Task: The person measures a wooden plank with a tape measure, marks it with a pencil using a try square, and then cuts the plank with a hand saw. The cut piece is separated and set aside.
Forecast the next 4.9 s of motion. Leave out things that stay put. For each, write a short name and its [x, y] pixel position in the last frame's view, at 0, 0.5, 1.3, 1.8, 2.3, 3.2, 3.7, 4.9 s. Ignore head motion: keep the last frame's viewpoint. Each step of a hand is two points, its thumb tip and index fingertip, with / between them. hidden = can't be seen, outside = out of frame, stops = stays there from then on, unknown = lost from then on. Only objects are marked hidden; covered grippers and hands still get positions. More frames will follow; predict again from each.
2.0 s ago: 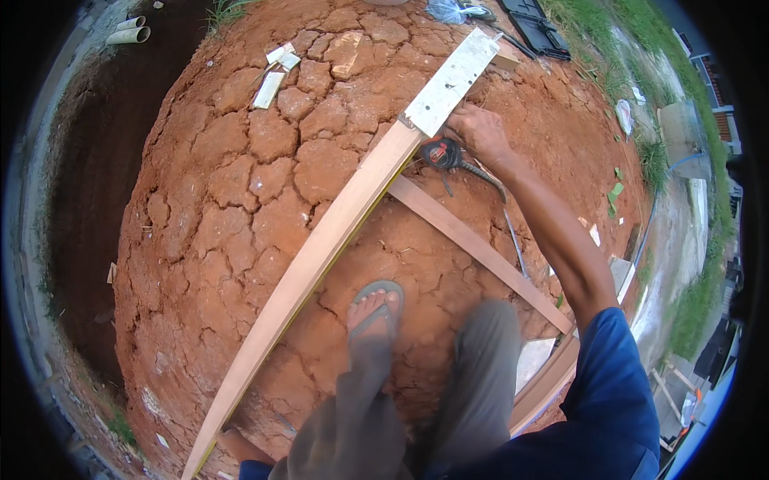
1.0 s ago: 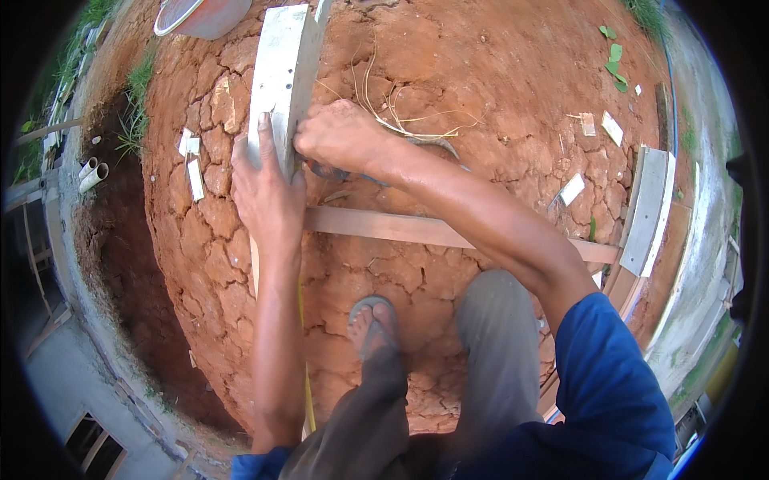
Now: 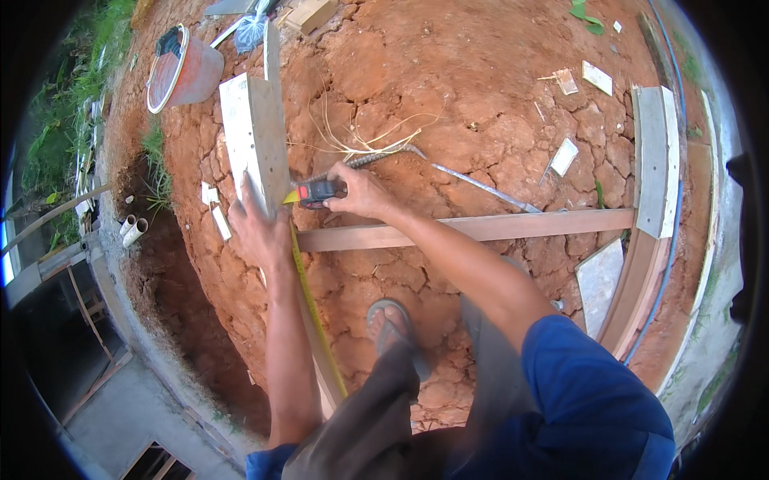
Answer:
black and orange tape measure: [320, 191] [304, 197] [278, 40] [275, 58] [277, 60] stops
blue pencil: hidden hidden hidden [291, 74] [291, 85] [289, 95] stops
left hand: [280, 211]/[242, 177] [280, 210]/[243, 177] [284, 215]/[246, 181] [282, 216]/[242, 182] [282, 217]/[239, 183] [281, 221]/[237, 183] [253, 109]/[228, 53] [256, 98]/[265, 83]
right hand: [330, 201]/[334, 181] [296, 179]/[306, 167] [265, 41]/[285, 27] [265, 96]/[284, 58] [260, 95]/[283, 59] [258, 97]/[282, 68] stops

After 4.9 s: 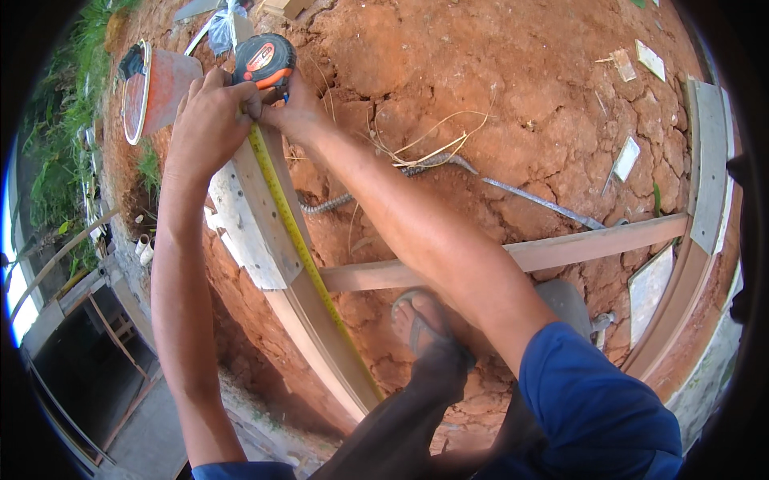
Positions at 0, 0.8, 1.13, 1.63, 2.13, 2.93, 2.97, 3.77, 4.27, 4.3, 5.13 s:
black and orange tape measure: [264, 62] [266, 62] [274, 73] [277, 80] [277, 79] [277, 80] [277, 80] [274, 79] [335, 179] [348, 208] [372, 354]
blue pencil: [286, 96] [287, 96] [287, 111] [289, 135] [287, 133] [288, 130] [288, 130] [332, 48] [383, 141] [391, 163] hidden
left hand: [237, 115]/[246, 93] [237, 120]/[253, 90] [237, 122]/[250, 93] [237, 119]/[247, 96] [235, 121]/[248, 96] [236, 119]/[249, 96] [236, 119]/[248, 96] [234, 125]/[250, 98] [301, 242]/[283, 226] [321, 270]/[297, 256] [386, 362]/[369, 343]
right hand: [242, 114]/[267, 68] [247, 115]/[269, 74] [278, 112]/[279, 114] [285, 128]/[283, 127] [275, 128]/[278, 128] [272, 131]/[277, 130] [273, 131]/[278, 131] [281, 108]/[294, 58] [352, 210]/[356, 150] [368, 239]/[368, 177] [364, 353]/[362, 327]

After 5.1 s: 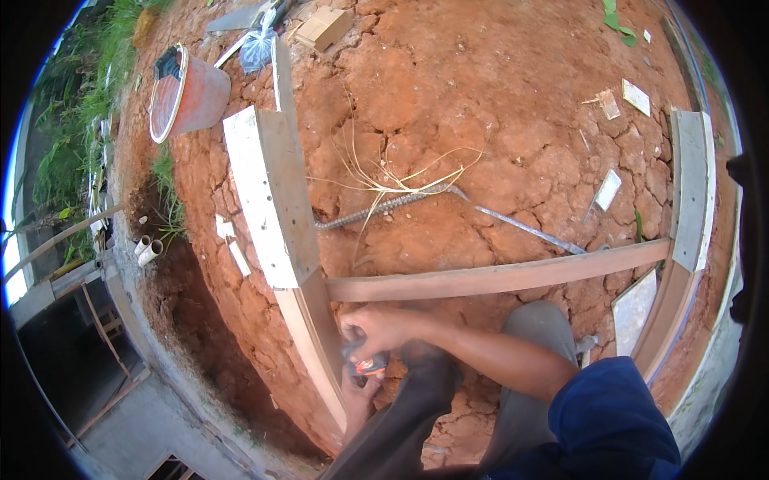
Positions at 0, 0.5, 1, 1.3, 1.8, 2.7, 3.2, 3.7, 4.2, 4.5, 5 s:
black and orange tape measure: [367, 360] [463, 223] [585, 379] hidden hidden hidden hidden [560, 388] stops
blue pencil: hidden hidden hidden hidden hidden hidden [612, 224] [631, 242] hidden hidden hidden
right hand: [359, 360]/[359, 337] [479, 211]/[484, 198] [591, 366]/[595, 360] [552, 388]/[558, 377] [567, 371]/[579, 361] [277, 424]/[256, 397] [613, 234]/[613, 222] [609, 242]/[613, 230] outside/[599, 474] [651, 474]/[650, 468] outside

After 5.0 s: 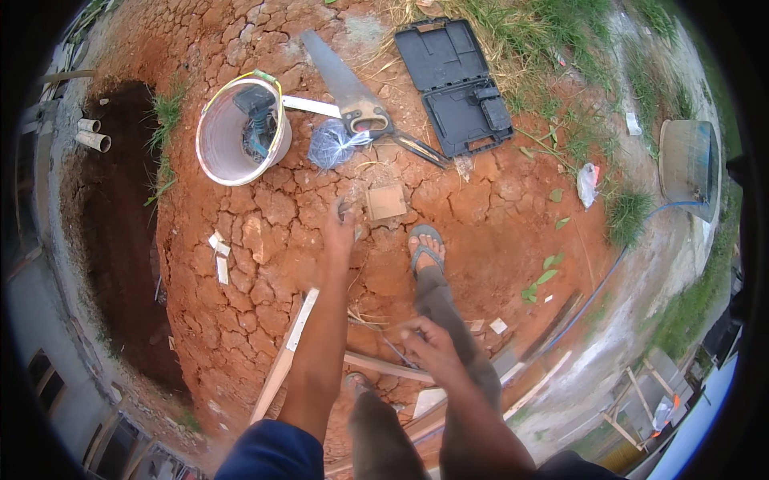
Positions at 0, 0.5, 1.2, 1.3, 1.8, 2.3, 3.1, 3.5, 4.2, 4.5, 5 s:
blue pencil: hidden [433, 299] [444, 288] [443, 288] [434, 307] [466, 347] [507, 399] [497, 376] [484, 350] [507, 348] [497, 328]
steel try square with red handle: [312, 107] [312, 107] [322, 114] [327, 117] [364, 123] [376, 384] [505, 423] [514, 412] [507, 406] [512, 402] [508, 366]
left hand: [350, 212]/[341, 201] [396, 146]/[396, 137] [360, 153]/[356, 142] [365, 153]/[358, 143] [392, 153]/[382, 142] [486, 368]/[476, 346] [578, 376]/[550, 386] [537, 399]/[529, 413] [544, 388]/[544, 390] [526, 365]/[532, 365] [526, 356]/[530, 364]
right hand: [408, 326]/[404, 325] [420, 293]/[416, 292] [428, 283]/[424, 287] [425, 284]/[422, 287] [420, 308]/[421, 307] [455, 306]/[449, 314] [499, 408]/[506, 402] [491, 378]/[496, 372] [468, 356]/[477, 359] [499, 364]/[502, 358] [496, 339]/[494, 338]

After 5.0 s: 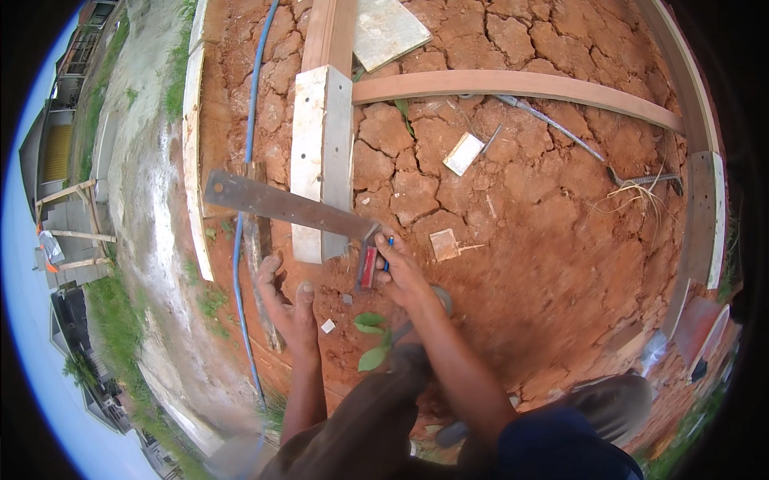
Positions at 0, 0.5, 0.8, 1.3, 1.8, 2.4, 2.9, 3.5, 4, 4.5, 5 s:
blue pencil: [388, 251] [368, 249] [366, 241] [368, 234] [365, 238] [364, 229] [369, 225] [374, 238] [385, 262] [392, 260] [398, 257]
steel try square with red handle: [315, 215] [300, 268] [305, 253] [294, 243] [303, 241] [293, 231] [295, 229] [299, 237] [289, 287] [330, 204] [315, 242]
left hand: [312, 279]/[279, 260] [325, 249]/[304, 226] [326, 244]/[300, 215] [315, 236]/[288, 211] [328, 243]/[301, 217] [312, 231]/[287, 204] [316, 227]/[288, 204] [326, 243]/[293, 215] [275, 281]/[265, 285] [283, 273]/[271, 264] [274, 239]/[271, 218]
right hand: [377, 233]/[368, 221] [354, 240]/[349, 234] [350, 231]/[349, 223] [348, 227]/[348, 222] [347, 229]/[349, 231] [344, 219]/[352, 221] [348, 214]/[355, 218] [356, 230]/[355, 220] [380, 233]/[354, 252] [297, 302]/[286, 299] [375, 251]/[388, 230]

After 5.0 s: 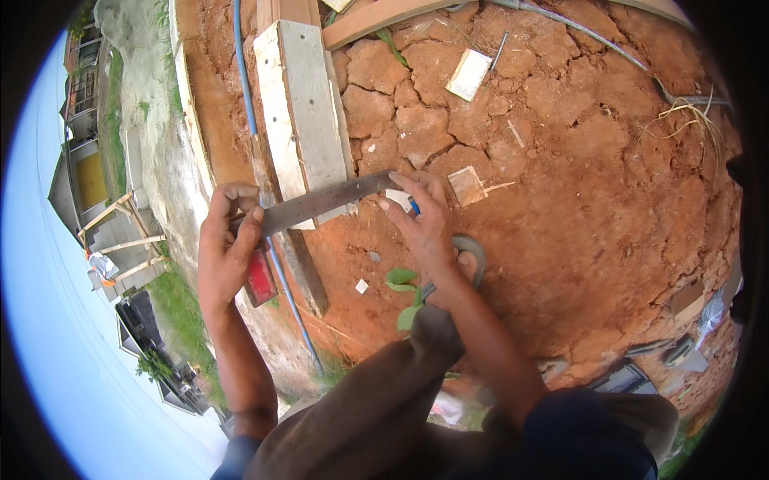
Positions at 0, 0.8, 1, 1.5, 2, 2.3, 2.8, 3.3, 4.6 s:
blue pencil: [415, 208] [393, 209] [393, 178] [369, 137] [366, 134] [366, 141] [366, 139] [365, 144] [364, 149]
steel try square with red handle: [310, 206] [281, 250] [294, 238] [280, 173] [295, 192] [298, 196] [294, 184] [288, 175] [283, 172]
left hand: [260, 214]/[253, 193] [335, 257]/[311, 238] [327, 238]/[313, 226] [305, 171]/[271, 146] [312, 177]/[295, 170] [317, 182]/[298, 179] [304, 169]/[292, 172] [296, 160]/[281, 157] [284, 157]/[265, 144]
right hand: [386, 204]/[399, 177] [362, 197]/[360, 195] [366, 170]/[363, 165] [344, 139]/[346, 121] [346, 139]/[350, 113] [351, 147]/[354, 127] [351, 142]/[356, 126] [346, 162]/[356, 120] [344, 163]/[359, 113]

